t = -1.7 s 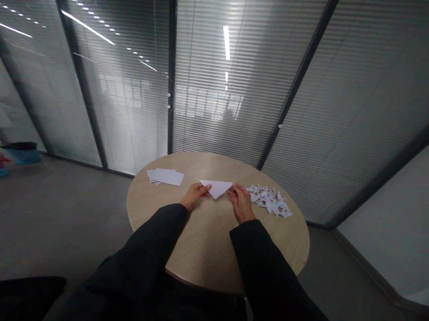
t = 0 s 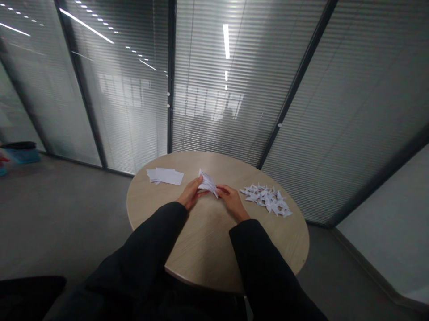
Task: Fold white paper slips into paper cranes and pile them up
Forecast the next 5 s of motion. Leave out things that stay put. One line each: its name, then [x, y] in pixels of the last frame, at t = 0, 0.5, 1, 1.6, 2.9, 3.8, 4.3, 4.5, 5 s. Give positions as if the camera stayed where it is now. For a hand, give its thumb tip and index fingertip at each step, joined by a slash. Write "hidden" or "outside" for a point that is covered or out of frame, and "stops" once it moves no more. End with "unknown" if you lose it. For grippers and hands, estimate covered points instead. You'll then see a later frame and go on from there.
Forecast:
white paper slip: [207, 185] [207, 187] [205, 191] [210, 194] [215, 195] [216, 197] [216, 198] [216, 198] [216, 193]
left hand: [204, 177]/[207, 180] [205, 183]/[208, 183] [205, 187]/[206, 187] [215, 192]/[215, 194] [218, 201]/[217, 199] [219, 202]/[217, 202] [219, 202]/[217, 203] [219, 203]/[217, 203] [214, 191]/[208, 187]
right hand: [216, 190]/[214, 187] [220, 189]/[221, 176] [211, 200]/[207, 199] [214, 192]/[216, 192] [215, 191]/[217, 192] [216, 189]/[217, 192] [216, 190]/[216, 190] [217, 189]/[217, 190] [220, 186]/[221, 187]

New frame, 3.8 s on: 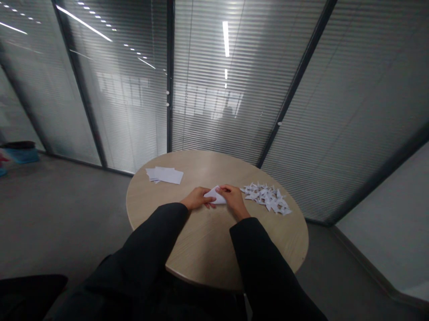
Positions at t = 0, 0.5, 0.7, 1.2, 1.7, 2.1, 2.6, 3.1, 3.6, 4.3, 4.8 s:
white paper slip: [216, 196] [216, 197] [216, 197] [216, 192] [216, 192] [215, 192] [215, 192] [215, 190] [212, 188] [211, 189] [211, 185]
left hand: [219, 201]/[216, 201] [218, 201]/[217, 201] [219, 202]/[217, 201] [213, 190]/[208, 186] [212, 184]/[207, 184] [211, 184]/[207, 184] [208, 178]/[206, 185] [208, 178]/[211, 187] [214, 187]/[212, 187] [214, 188]/[211, 189] [214, 189]/[213, 193]

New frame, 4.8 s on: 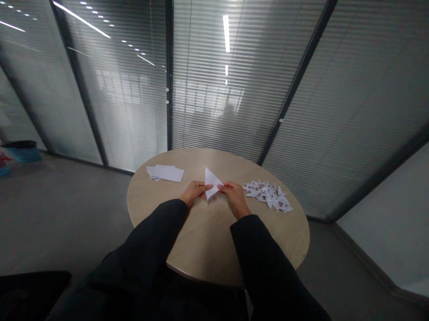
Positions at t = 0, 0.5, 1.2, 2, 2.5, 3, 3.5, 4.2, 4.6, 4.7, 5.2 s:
white paper slip: [211, 183] [216, 181] [220, 179] [214, 182] [213, 183] [214, 185] [212, 188] [215, 188] [216, 187] [216, 186] [212, 187]
left hand: [215, 186]/[214, 191] [217, 190]/[216, 196] [217, 194]/[216, 200] [210, 180]/[208, 181] [209, 179]/[208, 182] [212, 183]/[210, 185] [212, 187]/[212, 187] [211, 186]/[211, 186] [208, 184]/[210, 185] [207, 183]/[208, 184] [209, 185]/[210, 186]
right hand: [218, 185]/[219, 186] [221, 183]/[223, 185] [224, 181]/[226, 183] [214, 190]/[216, 190] [212, 193]/[213, 193] [216, 188]/[220, 178] [214, 186]/[210, 186] [221, 185]/[219, 187] [228, 184]/[226, 186] [231, 184]/[228, 185] [216, 186]/[213, 183]

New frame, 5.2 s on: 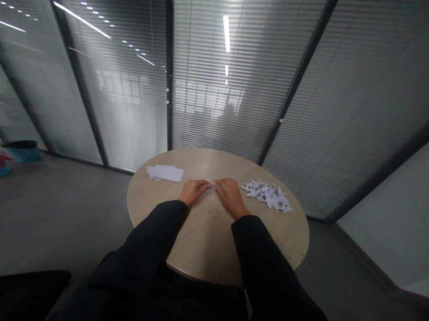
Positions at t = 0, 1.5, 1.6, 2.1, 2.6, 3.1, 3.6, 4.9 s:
white paper slip: [212, 187] [224, 183] [221, 181] [215, 183] [212, 182] [210, 180] [214, 182] [218, 191]
left hand: [209, 186]/[210, 186] [197, 176]/[198, 177] [201, 176]/[203, 176] [211, 183]/[215, 176] [210, 181]/[213, 175] [209, 181]/[213, 177] [208, 182]/[212, 180] [213, 186]/[217, 186]
right hand: [216, 186]/[213, 183] [231, 181]/[229, 184] [230, 181]/[227, 184] [221, 185]/[220, 184] [217, 184]/[217, 182] [213, 189]/[214, 183] [226, 179]/[226, 179] [227, 184]/[226, 176]

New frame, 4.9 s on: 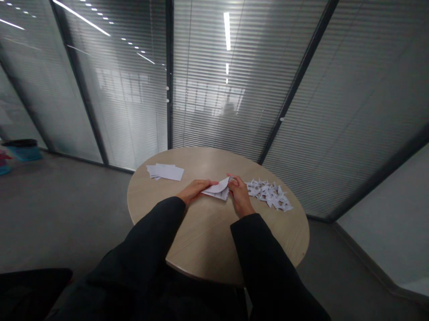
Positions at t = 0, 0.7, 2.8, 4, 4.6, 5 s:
white paper slip: [219, 189] [216, 191] [210, 183] [208, 188] [208, 183] [208, 181]
left hand: [213, 184]/[218, 184] [214, 185]/[214, 186] [209, 181]/[210, 180] [208, 185]/[210, 183] [207, 182]/[210, 180] [206, 180]/[211, 178]
right hand: [227, 182]/[227, 175] [217, 184]/[224, 175] unknown

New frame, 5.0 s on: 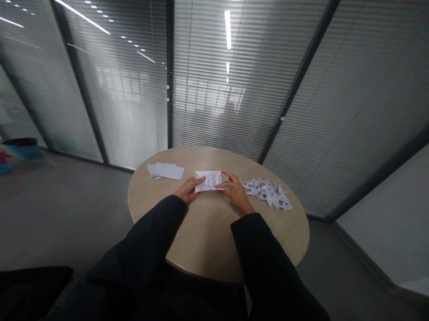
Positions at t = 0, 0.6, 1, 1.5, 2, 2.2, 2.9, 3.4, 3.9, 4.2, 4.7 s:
left hand: [207, 179]/[211, 177] [206, 179]/[211, 177] [206, 179]/[211, 176] [206, 172]/[213, 176] [214, 196]/[214, 170] [213, 194]/[214, 170] [212, 191]/[213, 173] [213, 190]/[212, 172] [213, 187]/[212, 176] stops
right hand: [217, 190]/[216, 186] [217, 191]/[216, 189] [219, 189]/[218, 186] [221, 188]/[220, 186] [222, 186]/[221, 184] [222, 186]/[220, 184] [221, 187]/[229, 170] [221, 186]/[227, 172] [221, 184]/[224, 183] [221, 183]/[225, 186] [222, 182]/[225, 188]

